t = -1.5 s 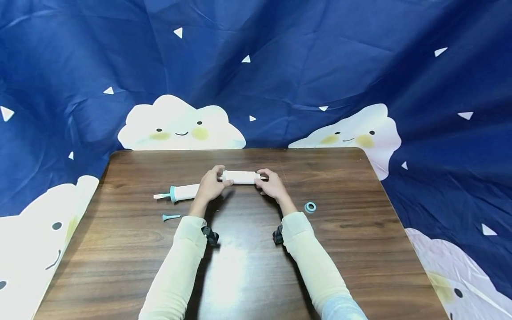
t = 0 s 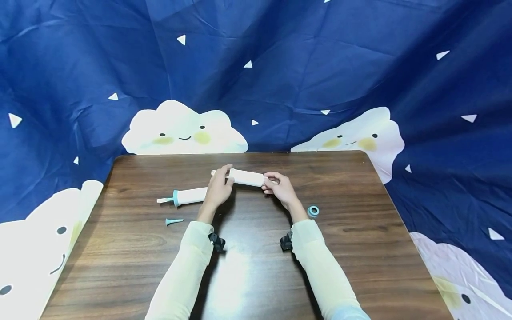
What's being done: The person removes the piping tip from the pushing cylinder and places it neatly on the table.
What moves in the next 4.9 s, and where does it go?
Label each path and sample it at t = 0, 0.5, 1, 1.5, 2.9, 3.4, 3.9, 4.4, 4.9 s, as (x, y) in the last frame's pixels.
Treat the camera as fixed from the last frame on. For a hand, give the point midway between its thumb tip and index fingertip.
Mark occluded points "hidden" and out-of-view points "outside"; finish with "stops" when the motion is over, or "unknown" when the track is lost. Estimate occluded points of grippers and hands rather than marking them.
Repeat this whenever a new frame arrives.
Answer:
white pushing cylinder with pale pink plunger: (245, 178) (245, 175) (245, 181) (244, 188) (239, 189) stops
pale pink piping tip: (274, 182) (278, 179) (281, 184) (283, 189) (281, 189) stops
left hand: (239, 171) (238, 169) (235, 177) (231, 185) (225, 185) stops
right hand: (270, 177) (273, 174) (275, 179) (277, 187) (275, 193) (274, 188) stops

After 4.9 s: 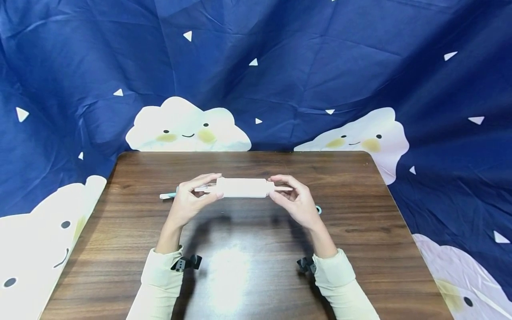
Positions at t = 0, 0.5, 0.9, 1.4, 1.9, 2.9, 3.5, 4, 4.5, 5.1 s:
white pushing cylinder with pale pink plunger: (241, 188) (241, 188) (241, 189) (241, 189) (239, 189) (239, 187) (227, 178) (210, 168) (201, 165) (196, 169)
pale pink screw collar ring: (270, 188) (270, 188) (270, 189) (270, 188) (270, 189) (274, 188) (280, 187) (286, 189) (291, 191) (292, 193)
left hand: (227, 184) (227, 184) (227, 185) (227, 185) (225, 185) (225, 183) (214, 176) (199, 168) (192, 163) (189, 167)
right hand: (277, 187) (277, 187) (277, 188) (277, 186) (275, 187) (279, 188) (285, 187) (292, 188) (297, 190) (298, 191)

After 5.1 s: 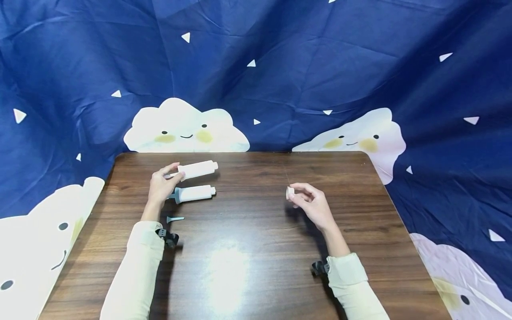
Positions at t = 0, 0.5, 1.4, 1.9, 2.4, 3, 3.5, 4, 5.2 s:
pale pink screw collar ring: (290, 193) (289, 193) (288, 193) (286, 192) (284, 187) (278, 184) (271, 184) (264, 185) (254, 188)
left hand: (187, 168) (187, 169) (184, 169) (180, 170) (178, 167) (199, 163) (224, 176) (244, 182) (259, 189)
right hand: (296, 191) (295, 192) (294, 191) (293, 189) (290, 186) (284, 183) (277, 185) (271, 184) (260, 188)

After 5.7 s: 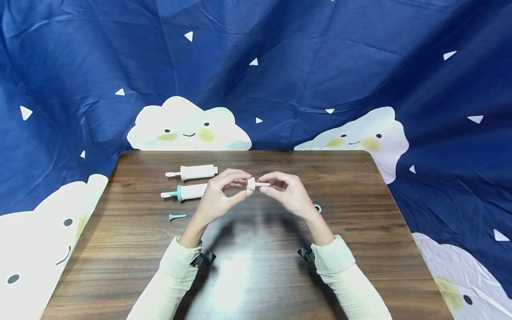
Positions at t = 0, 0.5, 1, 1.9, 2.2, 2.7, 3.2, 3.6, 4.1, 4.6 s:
pale pink piping tip: (262, 184) (260, 182) (261, 182) (258, 183) (258, 184) (250, 187) (250, 187) (249, 186) (246, 188) (242, 185)

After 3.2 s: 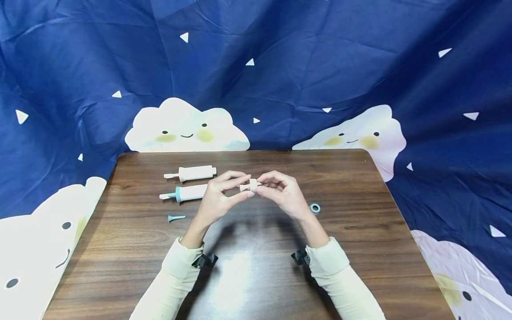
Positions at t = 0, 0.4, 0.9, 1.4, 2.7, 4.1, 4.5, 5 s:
pale pink screw collar ring: (254, 185) (253, 185) (251, 187) (256, 187) (295, 188) (304, 191) stops
pale pink piping tip: (247, 187) (247, 186) (244, 189) (240, 185) (177, 193) (181, 205) stops
left hand: (257, 186) (257, 186) (254, 188) (247, 183) (186, 191) (181, 202) stops
right hand: (264, 185) (261, 186) (260, 188) (264, 187) (303, 188) (311, 190) stops

